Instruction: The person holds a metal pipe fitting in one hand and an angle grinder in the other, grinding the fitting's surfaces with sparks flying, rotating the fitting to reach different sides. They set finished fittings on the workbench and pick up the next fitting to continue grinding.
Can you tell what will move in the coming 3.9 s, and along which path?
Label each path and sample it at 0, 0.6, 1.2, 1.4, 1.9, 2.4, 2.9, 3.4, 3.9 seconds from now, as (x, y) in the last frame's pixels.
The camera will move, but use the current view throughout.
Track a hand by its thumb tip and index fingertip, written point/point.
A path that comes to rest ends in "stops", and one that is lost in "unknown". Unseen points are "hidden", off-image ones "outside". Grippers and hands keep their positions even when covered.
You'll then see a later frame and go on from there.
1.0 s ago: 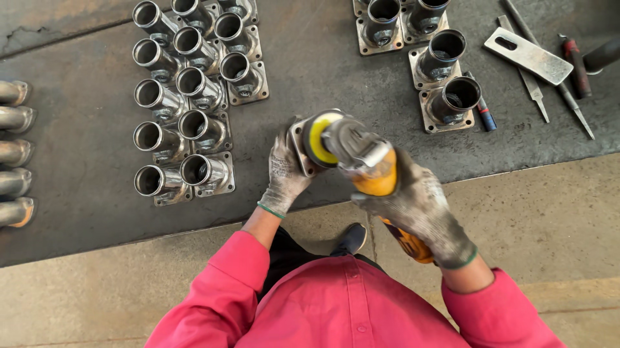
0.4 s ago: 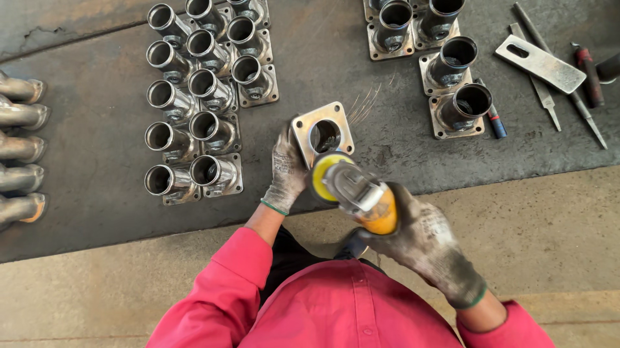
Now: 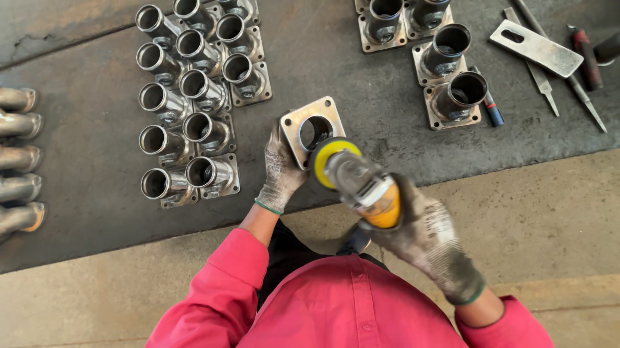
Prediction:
yellow angle grinder: (373, 198) (381, 193) (426, 157) (414, 149) (424, 143) stops
steel pipe fitting with square flange: (313, 132) (316, 134) (310, 154) (300, 159) (284, 155) (284, 150) (269, 144) (265, 137) (257, 111)
left hand: (320, 146)/(300, 116) (332, 154)/(305, 117) (321, 171)/(300, 135) (312, 175)/(291, 137) (300, 178)/(272, 145) (291, 167)/(269, 132) (271, 151)/(268, 116) (259, 148)/(263, 111) (254, 123)/(258, 84)
right hand: (363, 228)/(383, 174) (368, 218)/(394, 170) (406, 165)/(426, 136) (405, 147)/(400, 133) (434, 140)/(405, 122) (438, 139)/(405, 124) (439, 137)/(406, 123) (440, 141)/(407, 125) (440, 143)/(409, 126)

